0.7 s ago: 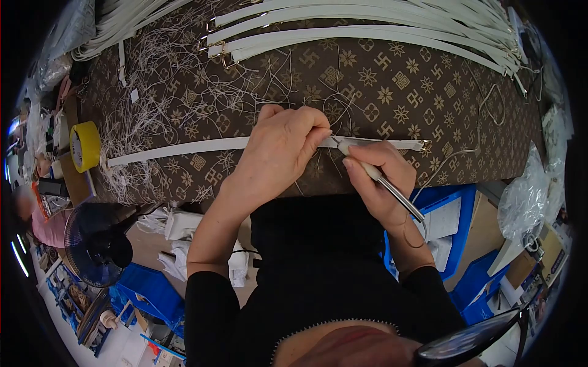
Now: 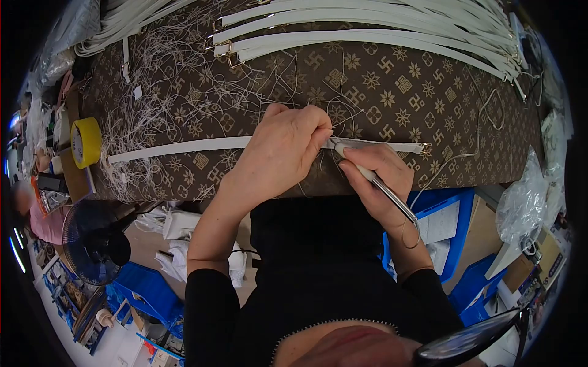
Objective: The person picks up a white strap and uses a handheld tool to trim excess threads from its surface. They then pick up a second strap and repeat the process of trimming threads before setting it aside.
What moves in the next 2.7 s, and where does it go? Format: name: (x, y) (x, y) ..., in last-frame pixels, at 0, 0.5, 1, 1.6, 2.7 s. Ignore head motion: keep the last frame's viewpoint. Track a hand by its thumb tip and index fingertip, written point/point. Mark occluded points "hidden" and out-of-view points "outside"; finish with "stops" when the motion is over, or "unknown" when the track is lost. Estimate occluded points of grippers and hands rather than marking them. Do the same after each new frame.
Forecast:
thread trimming tool with white grip and metal handle: (373, 179) (371, 178) (370, 178) (380, 180) (427, 181)
left hand: (325, 132)/(321, 129) (326, 133)/(320, 129) (326, 133)/(318, 127) (323, 129)/(315, 122) (332, 179)/(324, 169)
right hand: (343, 165)/(347, 152) (341, 166)/(346, 152) (340, 166)/(345, 153) (350, 168)/(355, 156) (416, 135)/(423, 120)

